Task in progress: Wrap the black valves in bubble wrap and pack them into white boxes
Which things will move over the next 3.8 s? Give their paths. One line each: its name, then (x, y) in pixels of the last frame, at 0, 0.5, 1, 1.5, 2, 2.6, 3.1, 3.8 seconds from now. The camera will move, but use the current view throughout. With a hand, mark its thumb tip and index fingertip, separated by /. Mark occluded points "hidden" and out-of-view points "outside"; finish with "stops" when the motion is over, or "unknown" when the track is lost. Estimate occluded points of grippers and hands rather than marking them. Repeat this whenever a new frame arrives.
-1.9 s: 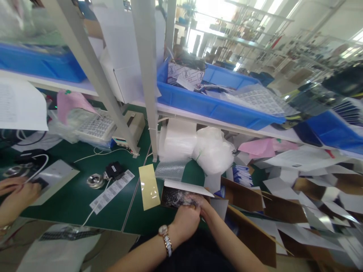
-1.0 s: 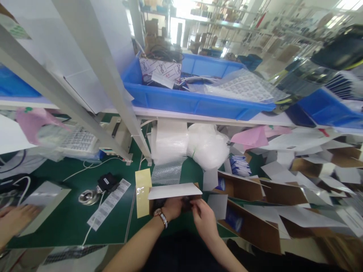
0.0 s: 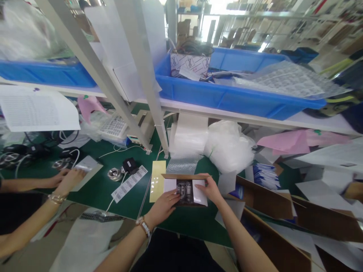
white cardboard box: (185, 190) (182, 196) (183, 192) (183, 192) (199, 196) (200, 182) stops
black valve with steel fitting and white cable: (124, 169) (124, 169) (124, 169) (124, 169) (124, 169) (122, 170) (119, 171) (94, 200)
left hand: (176, 209)/(183, 200) (168, 226)/(169, 223) (172, 207)/(181, 185) (169, 202)/(181, 185) (182, 208)/(197, 188) (134, 174)/(130, 159) (124, 169)/(123, 160) (73, 190)/(101, 170)
right hand: (198, 184)/(198, 177) (198, 215)/(191, 196) (197, 208)/(187, 184) (192, 207)/(185, 183) (206, 208)/(197, 185) (177, 226)/(176, 218) (141, 232)/(142, 229) (85, 231)/(112, 201)

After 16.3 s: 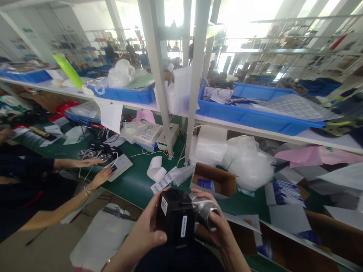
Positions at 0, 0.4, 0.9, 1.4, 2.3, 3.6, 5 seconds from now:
black valve with steel fitting and white cable: (186, 216) (172, 221) (165, 204) (158, 201) (152, 197) hidden (188, 248)
left hand: (163, 242)/(169, 189) (158, 219)/(160, 202) (159, 205)/(155, 189) (147, 192)/(151, 190) unknown
right hand: (209, 213)/(198, 197) (206, 205)/(204, 208) (208, 182)/(211, 199) (182, 191)/(170, 194) (163, 198)/(164, 201) unknown

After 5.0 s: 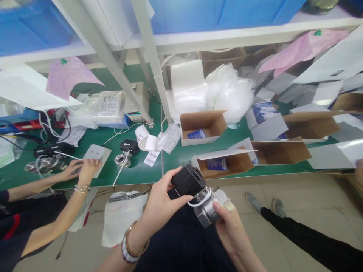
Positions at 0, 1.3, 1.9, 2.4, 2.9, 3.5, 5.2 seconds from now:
black valve with steel fitting and white cable: (200, 195) hidden hidden (189, 187) (184, 183) (178, 181) (172, 186)
bubble wrap bag: (170, 139) (160, 140) (169, 149) (177, 156) (168, 154) (159, 155) (160, 170)
left hand: (191, 197)/(185, 171) (155, 139)/(157, 142) unknown

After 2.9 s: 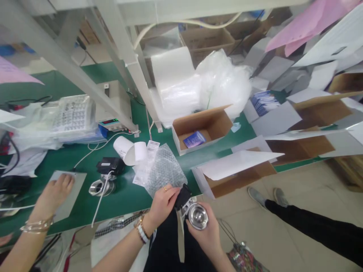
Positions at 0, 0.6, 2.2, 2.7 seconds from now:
black valve with steel fitting and white cable: (190, 207) (182, 206) (178, 235) (247, 234)
bubble wrap bag: (163, 172) (150, 178) (154, 225) (240, 215)
left hand: (177, 191)/(181, 191) (165, 203)/(169, 205) outside (231, 269)/outside
right hand: (191, 217)/(197, 205) (188, 208)/(189, 205) (187, 254)/(190, 252) (273, 260)/(253, 243)

